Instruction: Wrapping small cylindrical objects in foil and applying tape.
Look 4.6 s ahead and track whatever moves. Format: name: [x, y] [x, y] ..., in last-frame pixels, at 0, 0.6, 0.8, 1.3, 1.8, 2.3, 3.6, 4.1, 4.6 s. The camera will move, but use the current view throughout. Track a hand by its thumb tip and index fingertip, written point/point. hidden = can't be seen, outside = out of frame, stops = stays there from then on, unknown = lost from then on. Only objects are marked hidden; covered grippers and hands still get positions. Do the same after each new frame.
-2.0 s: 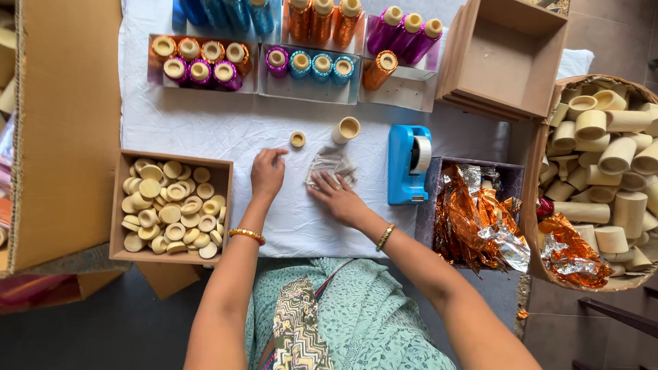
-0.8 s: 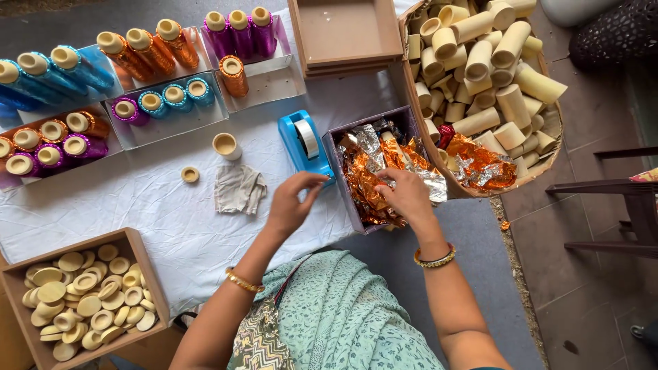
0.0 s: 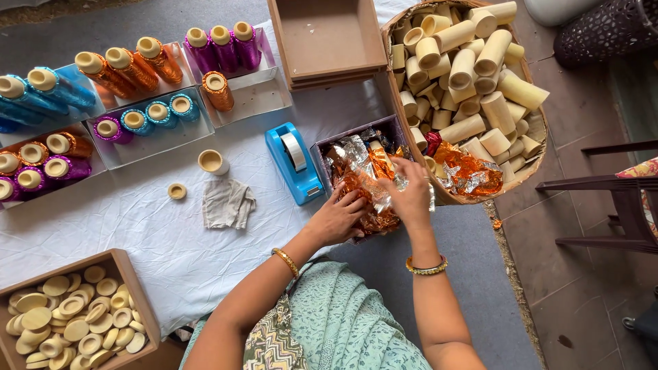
orange and silver foil sheet: hidden [365, 196] [374, 157] [356, 167] [326, 156] [275, 177] [255, 214] [336, 147] [448, 125]
left hand: [361, 236]/[369, 207] [353, 239]/[353, 213] [353, 233]/[353, 222] [335, 177]/[333, 163] [287, 170]/[293, 163] [241, 208]/[249, 210] [234, 208]/[238, 204] [251, 198]/[244, 184] [348, 209]/[354, 208]
right hand: [384, 177]/[391, 163] [377, 188]/[372, 187] [403, 164]/[401, 154] [391, 164]/[387, 154] [322, 192]/[340, 173] [284, 205]/[281, 198] [275, 217]/[272, 211] [371, 161]/[380, 143] [471, 143]/[475, 140]

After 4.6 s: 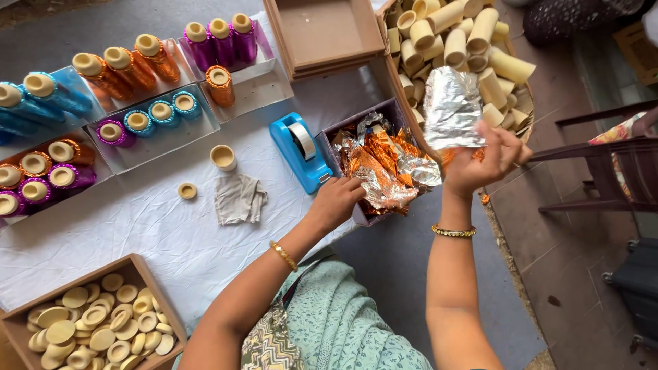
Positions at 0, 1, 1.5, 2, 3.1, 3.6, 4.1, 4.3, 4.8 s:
orange and silver foil sheet: [452, 109] [389, 142] stops
orange and silver foil sheet: [378, 183] [356, 176] [334, 150] [279, 196] [252, 219] [242, 221] [244, 232] [245, 239] [253, 229]
left hand: [354, 198]/[361, 197] [325, 191]/[319, 178] [304, 157]/[305, 146] [238, 189]/[239, 181] [236, 231]/[236, 227] [237, 221]/[239, 228] [240, 220]/[242, 226] [248, 238]/[241, 222] [247, 227]/[242, 223]
right hand: [475, 126]/[479, 122] [398, 168]/[381, 145] [366, 181]/[362, 168] [372, 186]/[368, 163] [258, 202]/[256, 189] [241, 230]/[245, 224] [247, 228]/[247, 223] [253, 226]/[252, 223] [261, 225]/[259, 224]

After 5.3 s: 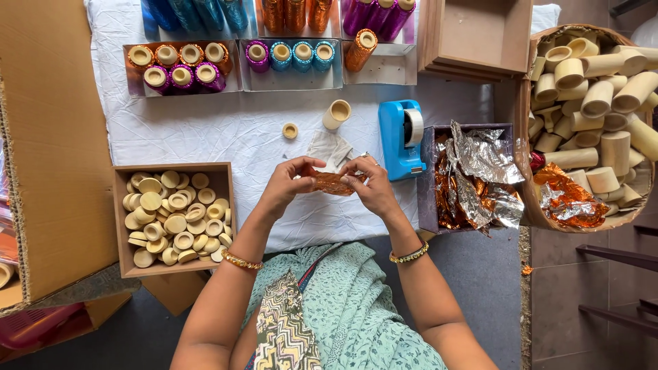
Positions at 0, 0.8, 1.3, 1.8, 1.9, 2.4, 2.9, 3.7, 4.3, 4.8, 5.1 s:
orange and silver foil sheet: [330, 182] [329, 181] [317, 177] [313, 185] [290, 178] [241, 146] [291, 177] [294, 165] [298, 165] [302, 162] [300, 156]
hollow wooden cylinder: [336, 114] [336, 114] [336, 114] [336, 114] [336, 114] [336, 114] [336, 114] [335, 121] [323, 178] [318, 174] [313, 171]
small grey cloth: [329, 150] [329, 150] [329, 150] [329, 150] [329, 150] [320, 158] [355, 161] [368, 165] stops
left hand: [314, 181]/[322, 167] [327, 174]/[326, 178] [317, 159]/[311, 160] [323, 174]/[319, 174] [316, 176]/[312, 174] [282, 167]/[278, 171] [336, 193]/[329, 184] [313, 203]/[322, 154] [306, 188]/[309, 150] [303, 126]/[307, 113] [301, 120]/[305, 104]
right hand: [341, 180]/[342, 174] [335, 179]/[338, 178] [308, 216]/[312, 210] [288, 204]/[282, 184] [295, 198]/[293, 169] [320, 179]/[321, 152] [356, 172]/[351, 158] [330, 135]/[338, 112] [333, 191]/[324, 168] [327, 187]/[322, 165] [328, 186]/[322, 164]

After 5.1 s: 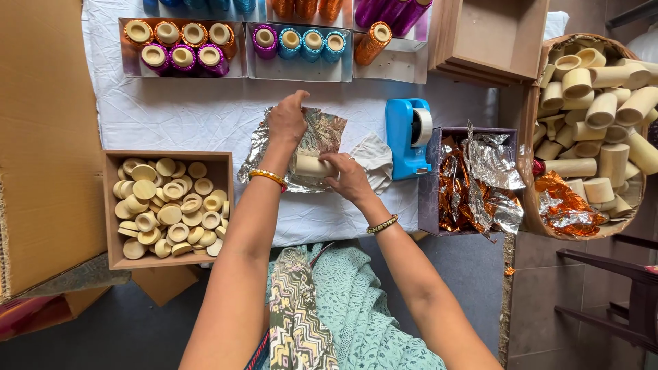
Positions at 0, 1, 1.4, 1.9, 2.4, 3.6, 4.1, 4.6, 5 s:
orange and silver foil sheet: [298, 149] [291, 146] [292, 145] [295, 142] [298, 141] [294, 141] [293, 134] [299, 130] [299, 131]
left hand: [301, 111]/[306, 95] [304, 181]/[308, 178] [308, 172]/[312, 164] [315, 196]/[338, 185] [287, 155]/[289, 141] [310, 159]/[314, 147] [310, 155]/[320, 141] [315, 141]/[315, 131] [317, 123]/[320, 121]
right hand: [325, 181]/[322, 158] [321, 186]/[323, 164] [325, 180]/[327, 162] [328, 168]/[327, 157] [326, 169]/[327, 157] [324, 170]/[325, 152] [326, 158]/[329, 141] [324, 155]/[327, 134] [325, 156]/[328, 133]

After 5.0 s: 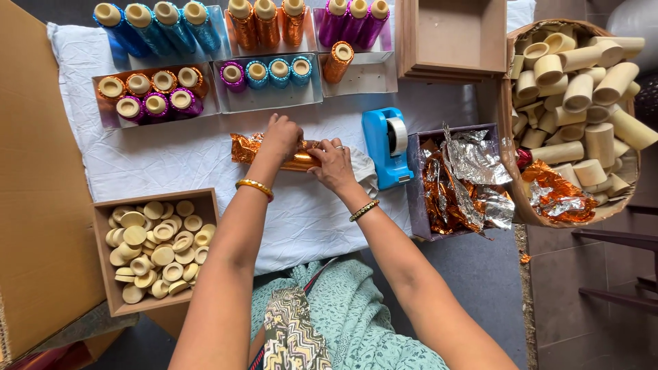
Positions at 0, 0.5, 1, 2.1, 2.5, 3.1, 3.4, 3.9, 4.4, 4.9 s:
orange and silver foil sheet: [280, 152] [279, 153] [278, 154] [284, 162] [281, 162] [279, 172] [277, 174] [278, 174] [270, 173] [269, 173]
left hand: [297, 142]/[300, 139] [297, 155]/[297, 151] [300, 154]/[297, 151] [265, 165]/[273, 160] [286, 173]/[294, 153] [284, 182]/[293, 167] [285, 184]/[292, 168] [284, 180]/[292, 167] [280, 181]/[290, 167] [286, 183]/[290, 167]
right hand: [309, 173]/[308, 151] [307, 172]/[306, 149] [315, 158]/[316, 152] [312, 172]/[312, 160] [312, 172]/[312, 161] [314, 176]/[304, 168] [317, 177]/[305, 170] [315, 178]/[306, 170] [397, 188]/[400, 182] [398, 168]/[395, 166]

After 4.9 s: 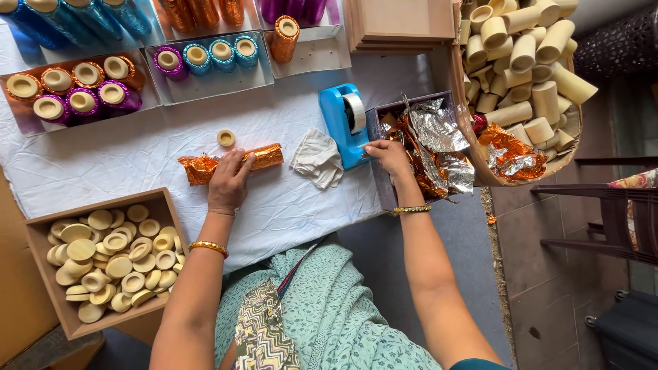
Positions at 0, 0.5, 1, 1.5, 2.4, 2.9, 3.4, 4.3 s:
piece of clear tape: hidden hidden hidden hidden [361, 167] [363, 164] [319, 180] [258, 156]
right hand: [366, 148]/[364, 146] [369, 154]/[372, 148] [369, 159]/[381, 156] [372, 162]/[377, 158] [356, 175]/[355, 177] [367, 161]/[367, 163] [322, 178]/[320, 177] [263, 154]/[266, 154]

